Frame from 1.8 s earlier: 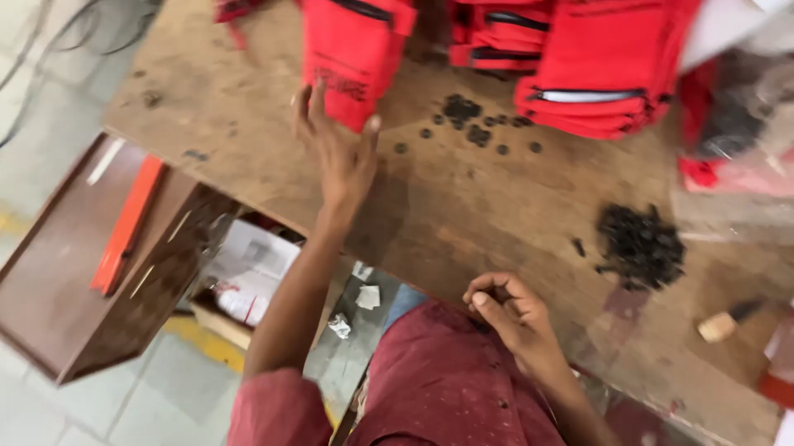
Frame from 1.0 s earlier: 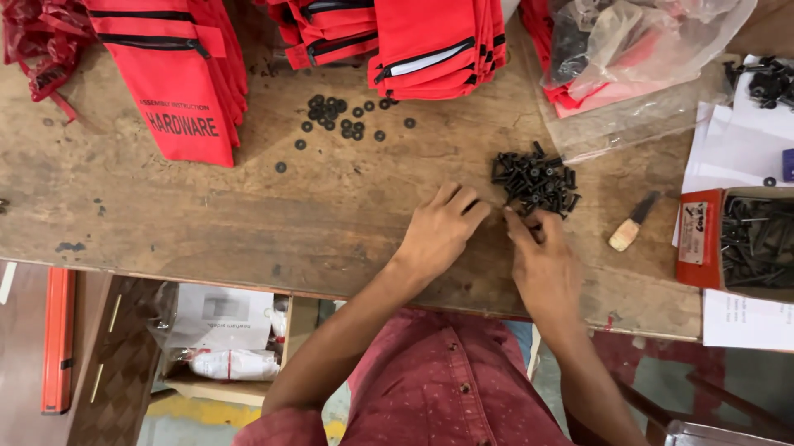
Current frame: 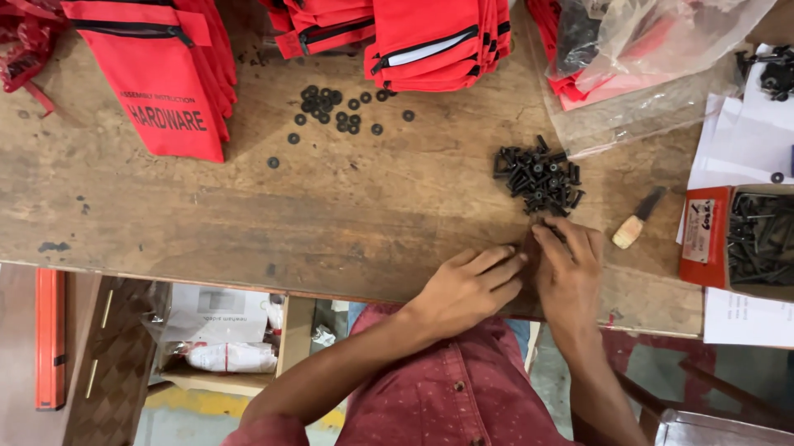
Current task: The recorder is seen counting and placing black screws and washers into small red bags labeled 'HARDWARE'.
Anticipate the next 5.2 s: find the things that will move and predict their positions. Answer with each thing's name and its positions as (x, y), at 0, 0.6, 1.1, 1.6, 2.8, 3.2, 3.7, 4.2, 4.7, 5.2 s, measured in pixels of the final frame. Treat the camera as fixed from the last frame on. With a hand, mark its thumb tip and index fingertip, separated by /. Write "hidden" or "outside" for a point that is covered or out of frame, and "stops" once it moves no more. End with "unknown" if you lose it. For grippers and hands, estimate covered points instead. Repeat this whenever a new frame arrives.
handful of black screws: hidden (500, 233) (470, 225) (466, 240) (471, 237) (467, 238) (460, 231) (462, 231) (462, 233) (444, 238)
left hand: (501, 297)/(513, 279) (494, 254)/(509, 237) (475, 214)/(486, 208) (436, 212)/(488, 206) (417, 211)/(487, 203) (413, 212)/(484, 203) (403, 207)/(476, 197) (406, 207)/(479, 197) (406, 208)/(478, 196) (419, 220)/(456, 211)
right hand: (550, 252)/(538, 227) (568, 259)/(556, 228) (599, 242)/(592, 232) (495, 254)/(501, 226) (485, 247)/(492, 227) (572, 254)/(581, 249) (785, 250)/outside (754, 216)/(768, 205) (523, 239)/(524, 224) (473, 155)/(476, 143)

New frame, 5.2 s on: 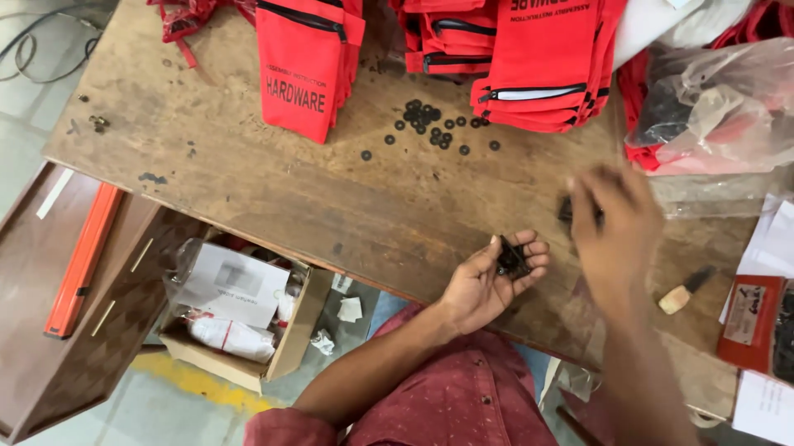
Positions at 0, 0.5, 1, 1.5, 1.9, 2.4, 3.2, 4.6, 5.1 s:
red HARDWARE zip pouch: (543, 47) (522, 61) (459, 240) (461, 249) (459, 249) (459, 249) (455, 261) (418, 300) (378, 279)
handful of black screws: (510, 258) (505, 267) (408, 317) (413, 309) (412, 313) (418, 322) (422, 318) hidden hidden
left hand: (491, 234)/(528, 236) (487, 241)/(525, 241) (392, 297)/(419, 286) (390, 288)/(424, 276) (396, 291)/(427, 279) (414, 301)/(432, 285) (395, 293)/(431, 287) (428, 357)/(443, 310) (361, 283)/(354, 258)
right hand: (574, 186)/(580, 176) (544, 98)/(546, 98) (446, 283)/(444, 278) (466, 279)/(462, 282) (469, 281)/(464, 282) (467, 286)/(463, 287) (456, 304)/(454, 307) (464, 299)/(456, 302) (426, 329)/(415, 310)

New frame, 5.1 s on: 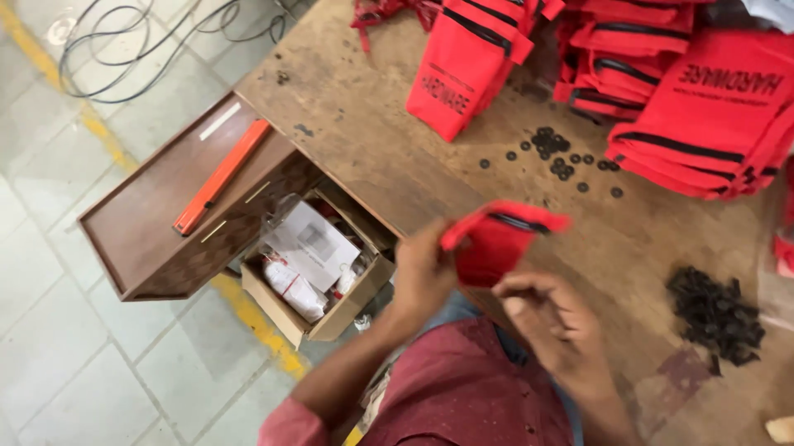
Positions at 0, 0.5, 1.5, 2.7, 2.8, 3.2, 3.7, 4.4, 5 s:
red HARDWARE zip pouch: (494, 242) (448, 80) (436, 48) (511, 29) stops
left hand: (462, 248)/(465, 223) (455, 96)/(398, 44) (462, 106)/(394, 43) (474, 122)/(426, 68) (473, 122)/(425, 67) (469, 123)/(441, 77) (658, 283)/(673, 272) (658, 291)/(692, 285) (628, 282)/(676, 269)
right hand: (516, 306)/(510, 286) (533, 311)/(528, 295) (517, 309)/(518, 297) (712, 333)/(738, 328) (712, 333)/(734, 328) (718, 329)/(732, 320) (688, 319)/(698, 299) (684, 347)/(701, 311) (660, 338)/(684, 333)

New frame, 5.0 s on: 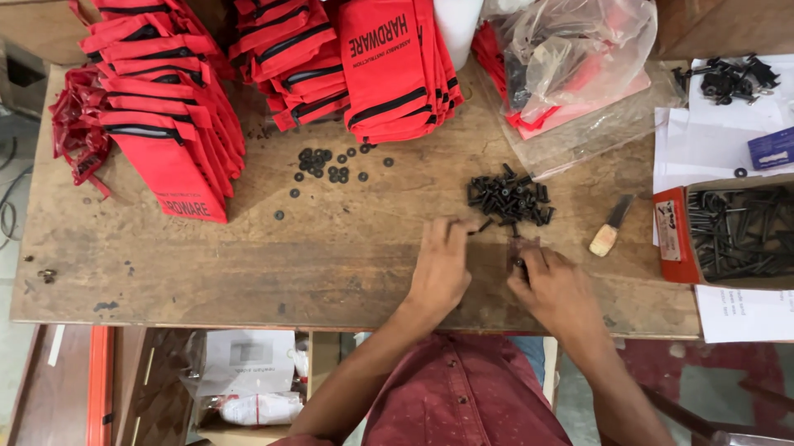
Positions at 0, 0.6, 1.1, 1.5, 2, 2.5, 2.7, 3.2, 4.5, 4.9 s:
handful of black screws: hidden (464, 274) (454, 271) (453, 270) (450, 271) (454, 265) stops
left hand: (456, 258)/(473, 225) (425, 248)/(468, 242) (407, 244)/(466, 238) (394, 247)/(459, 237) (389, 245)/(461, 236) (392, 244)/(462, 235) (391, 245)/(460, 235) (389, 245)/(458, 234) (399, 247)/(448, 233) (406, 248)/(454, 235)
right hand: (515, 273)/(526, 256) (468, 280)/(469, 263) (509, 249)/(513, 231) (518, 249)/(529, 236) (514, 261)/(528, 234) (503, 272)/(515, 242) (536, 266)/(539, 253) (754, 231)/(764, 217) (456, 288)/(452, 274) (511, 266)/(518, 259)

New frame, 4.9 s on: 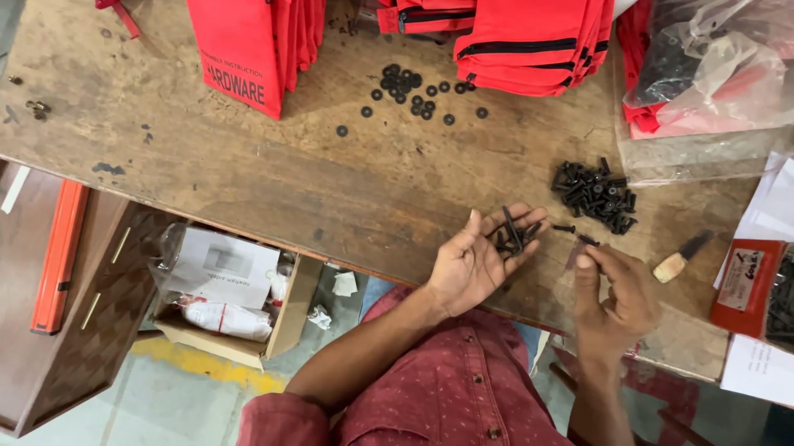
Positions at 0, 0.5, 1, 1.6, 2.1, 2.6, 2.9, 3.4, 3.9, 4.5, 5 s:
red HARDWARE zip pouch: (521, 31) (521, 31) outside (435, 216) (443, 212) (442, 213) (442, 214) (441, 228) (445, 229) (441, 234) (441, 248)
handful of black screws: (514, 235) (471, 241) (457, 255) (401, 308) (406, 293) (412, 287) (411, 290) (416, 294) (414, 295) (412, 303) (415, 310)
left hand: (471, 207)/(524, 207) (449, 220)/(479, 212) (443, 233)/(464, 228) (382, 288)/(402, 270) (377, 273)/(409, 261) (376, 272)/(416, 266) (366, 270)/(419, 267) (367, 270)/(428, 271) (362, 268)/(426, 271) (360, 277)/(424, 274) (374, 279)/(419, 260)
right hand: (581, 256)/(591, 251) (575, 130)/(573, 113) (471, 50)/(473, 43) (424, 249)/(424, 240) (439, 245)/(436, 245) (438, 250)/(435, 252) (441, 252)/(437, 255) (440, 269)/(439, 272) (443, 267)/(439, 271) (447, 270)/(441, 273) (439, 291)/(435, 296)

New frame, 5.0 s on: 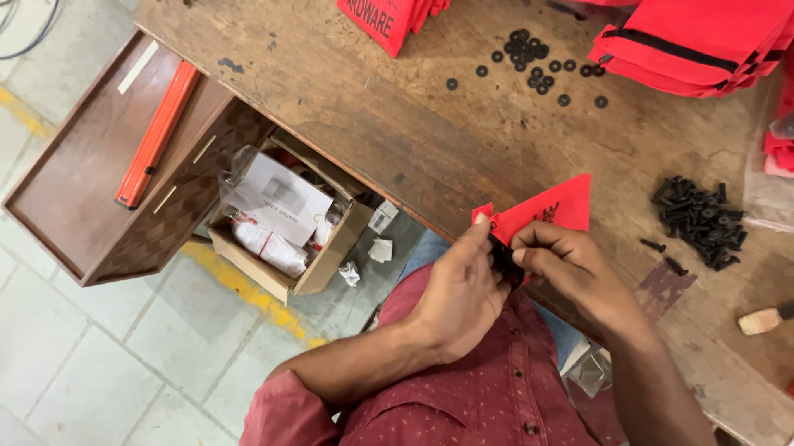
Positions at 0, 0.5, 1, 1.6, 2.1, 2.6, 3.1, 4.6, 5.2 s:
red HARDWARE zip pouch: (542, 217) (512, 209) (402, 121) outside outside stops
left hand: (476, 217)/(524, 216) (523, 317)/(537, 229) (361, 150)/(366, 117) (383, 54)/outside (379, 57)/outside (477, 120)/(466, 53) (648, 242)/(698, 234) (617, 199)/(662, 222) (611, 191)/(667, 222)
right hand: (521, 259)/(514, 263) (545, 228)/(531, 222) (498, 236)/(486, 210) (521, 223)/(518, 211) (507, 225)/(503, 218) (717, 254)/(751, 237) (772, 267)/(791, 258) (650, 263)/(676, 255) (725, 282)/(750, 259)

